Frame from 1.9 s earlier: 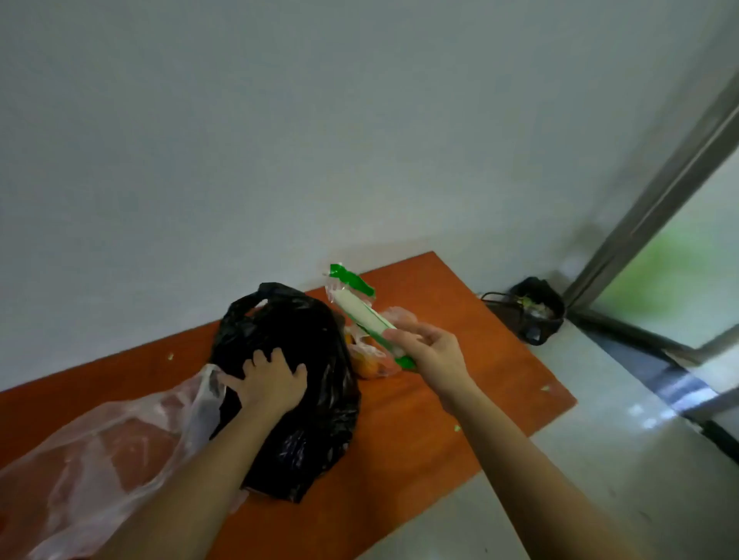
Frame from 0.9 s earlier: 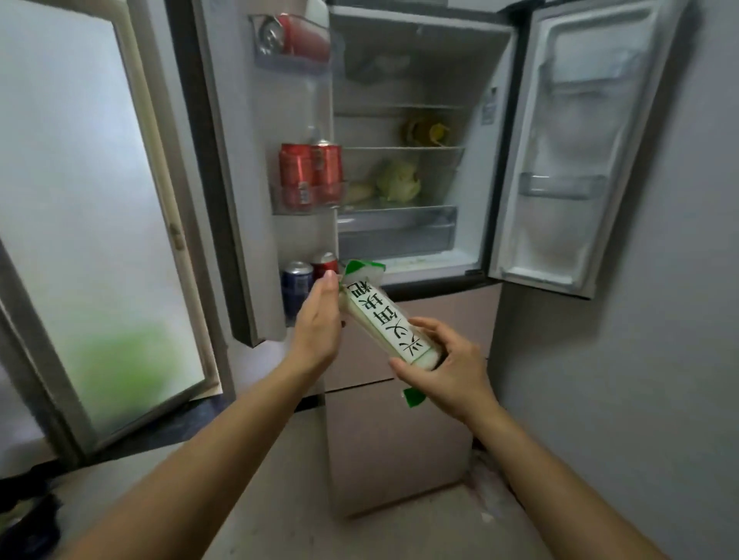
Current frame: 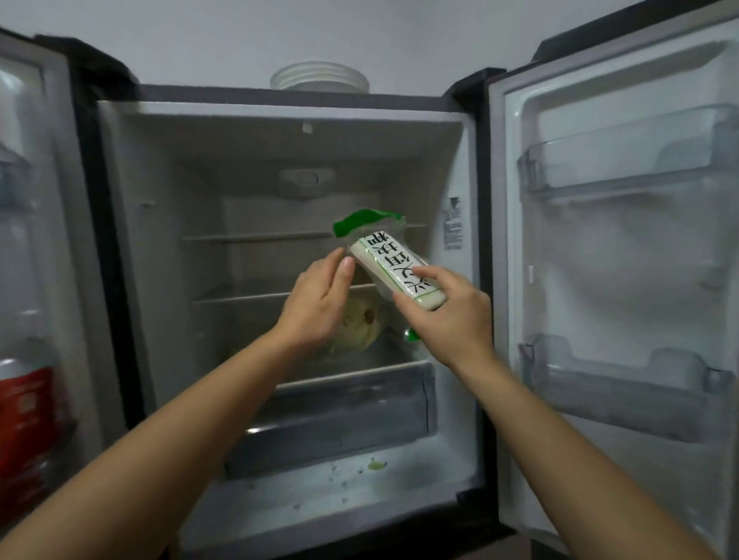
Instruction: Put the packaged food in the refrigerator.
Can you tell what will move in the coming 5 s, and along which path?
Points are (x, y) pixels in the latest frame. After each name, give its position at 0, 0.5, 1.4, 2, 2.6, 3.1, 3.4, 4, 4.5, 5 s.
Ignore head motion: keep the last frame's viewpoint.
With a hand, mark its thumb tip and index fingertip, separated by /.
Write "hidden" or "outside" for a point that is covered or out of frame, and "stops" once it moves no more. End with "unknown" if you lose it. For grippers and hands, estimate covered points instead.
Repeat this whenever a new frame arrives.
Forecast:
white and green food package: (393, 266) (365, 201) (365, 217) (365, 217) (365, 217) (365, 217) (365, 217) (365, 217) hidden hidden
clear refrigerator drawer: (335, 421) (335, 421) (335, 421) (335, 421) (331, 419) (346, 449) (350, 460) stops
left hand: (350, 257)/(346, 245) (325, 234)/(317, 219) (321, 249)/(310, 222) (302, 390)/(289, 386) (299, 400)/(285, 390) (297, 424)/(284, 416) (300, 433)/(287, 423) (286, 515)/(272, 476) outside unknown
right hand: (398, 296)/(412, 270) (369, 212)/(377, 206) (362, 235)/(376, 219) (348, 386)/(358, 371) (354, 399)/(365, 375) (370, 422)/(378, 396) (376, 430)/(383, 402) (383, 486)/(399, 441) outside unknown

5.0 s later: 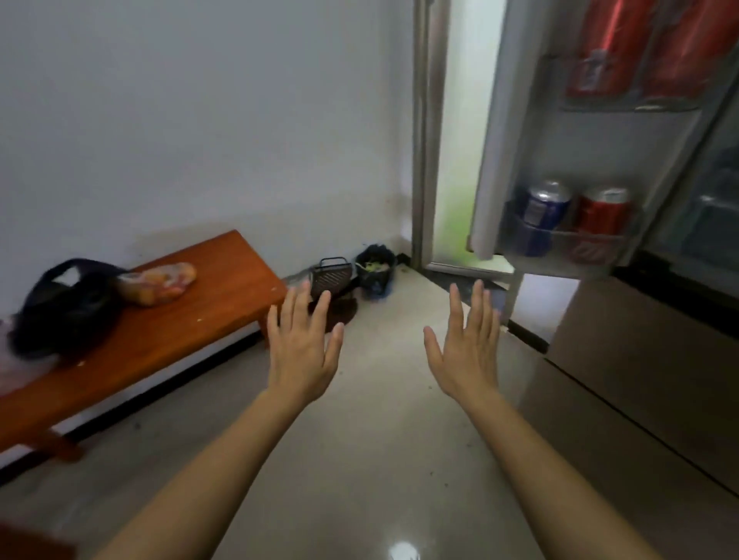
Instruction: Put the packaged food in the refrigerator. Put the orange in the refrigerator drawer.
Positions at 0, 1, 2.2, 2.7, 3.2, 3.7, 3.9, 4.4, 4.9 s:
orange: hidden hidden hidden (136, 268) (136, 268) (155, 281) (148, 273) (162, 277) (139, 257)
orange: hidden hidden hidden (148, 279) (149, 279) (168, 269) (168, 264) (173, 266) (161, 246)
small clear plastic bag with red print: (156, 284) (156, 284) (146, 270) (157, 274) (156, 272) (166, 280) stops
left hand: (338, 326)/(325, 298) (112, 285)/(97, 276) (127, 266)/(130, 258) (132, 292)/(134, 288) (127, 271)/(135, 270) (162, 285)/(146, 273) (150, 274)/(140, 271) (165, 280)/(164, 271) (147, 259)/(137, 253)
right hand: (428, 331)/(457, 288) (193, 270)/(201, 243) (156, 258)/(158, 250) (163, 267)/(160, 258) (148, 283)/(147, 273) (169, 273)/(168, 261) (164, 269)/(168, 257) (172, 270)/(173, 257) (154, 249)/(156, 240)

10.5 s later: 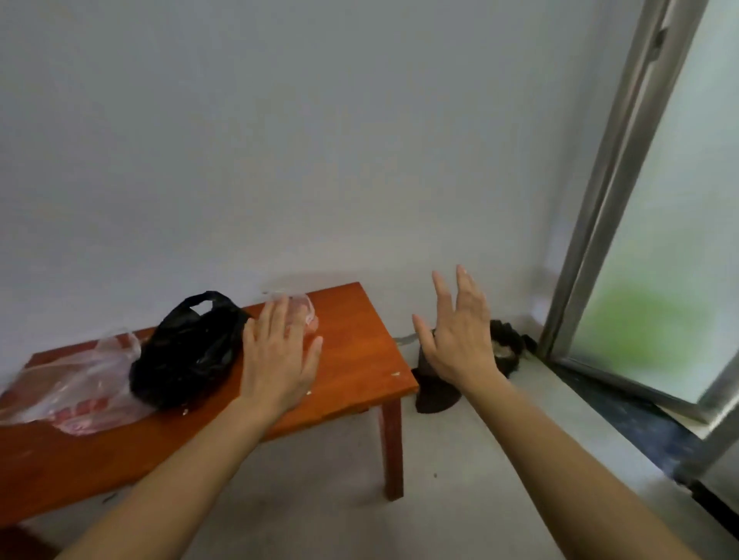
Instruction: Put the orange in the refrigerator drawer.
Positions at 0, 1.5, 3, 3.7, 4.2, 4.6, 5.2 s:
orange: hidden (254, 323) (252, 267) (476, 311) hidden hidden hidden
orange: hidden hidden (296, 274) (623, 418) hidden hidden hidden
small clear plastic bag with red print: (298, 314) (283, 326) stops
left hand: (318, 335)/(301, 309) (270, 334)/(265, 328) (259, 265)/(248, 255) (484, 337)/(496, 286) unknown
right hand: (417, 317)/(442, 274) (292, 323)/(291, 316) (284, 274)/(302, 259) (566, 391)/(657, 392) unknown

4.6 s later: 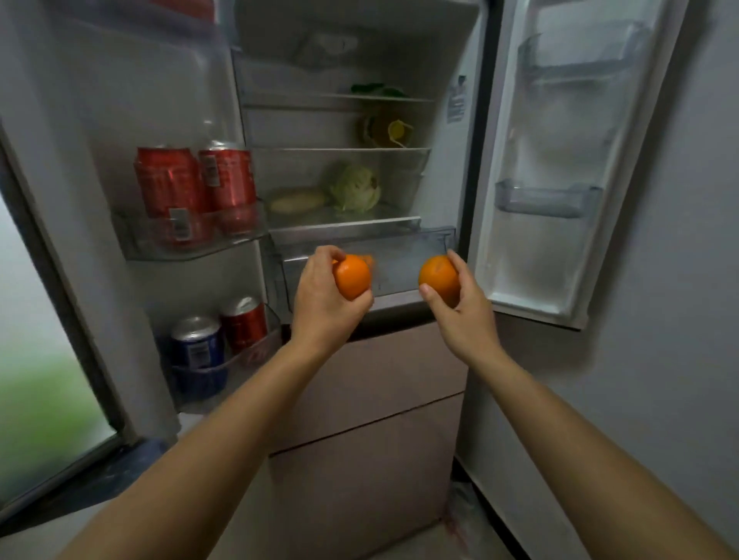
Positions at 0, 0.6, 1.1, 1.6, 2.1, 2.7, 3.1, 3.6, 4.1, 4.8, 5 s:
orange: (352, 276) (355, 210) (346, 254) (342, 261) (339, 263) (339, 263) (339, 263) hidden hidden hidden hidden
orange: (439, 279) (397, 203) (368, 255) (365, 260) (366, 261) (366, 261) (366, 261) hidden hidden hidden hidden
left hand: (372, 292)/(347, 260) (370, 218)/(359, 205) (354, 251)/(349, 251) (347, 253)/(343, 253) (340, 218)/(325, 207) (333, 296)/(310, 270) (215, 492)/(167, 454) unknown
right hand: (423, 284)/(451, 247) (387, 207)/(394, 187) (371, 250)/(368, 251) (367, 253)/(361, 247) (379, 212)/(385, 196) (388, 286)/(400, 250) (301, 409)/(303, 350) unknown

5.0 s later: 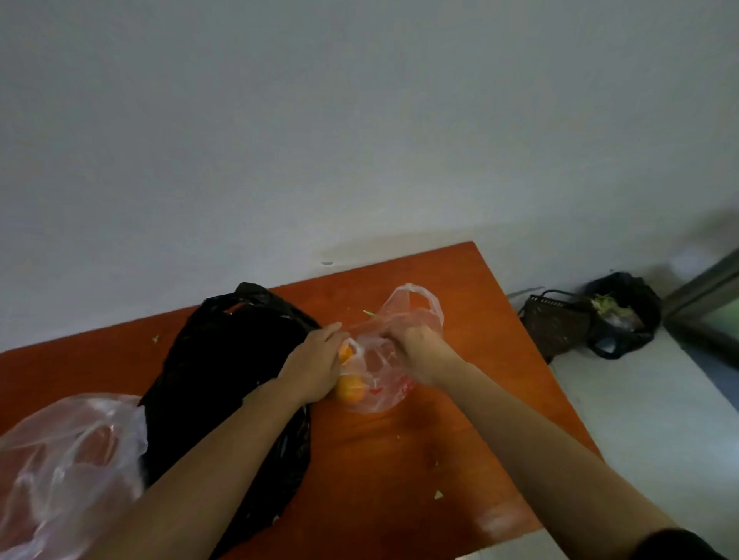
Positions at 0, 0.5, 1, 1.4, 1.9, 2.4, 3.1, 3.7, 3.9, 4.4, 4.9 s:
orange: (344, 351) (344, 351) (341, 349) (339, 348) (334, 348) (302, 300) (483, 321) hidden hidden hidden hidden
orange: (351, 389) (341, 378) (374, 369) (391, 374) (406, 355) (407, 324) (562, 464) hidden hidden hidden hidden
small clear plastic bag with red print: (385, 360) (391, 373) (394, 372) (389, 379) (386, 374) (357, 332) (497, 385) (631, 455) (631, 455) hidden hidden
left hand: (339, 350)/(346, 329) (315, 384)/(329, 347) (350, 335)/(347, 331) (344, 373)/(342, 341) (350, 364)/(336, 341) (334, 302)/(306, 301) (518, 329)/(501, 304) unknown
right hand: (392, 341)/(384, 339) (340, 399)/(351, 369) (372, 390)/(384, 350) (382, 393)/(395, 369) (388, 374)/(412, 339) (385, 347)/(402, 314) (525, 457)/(571, 439) unknown

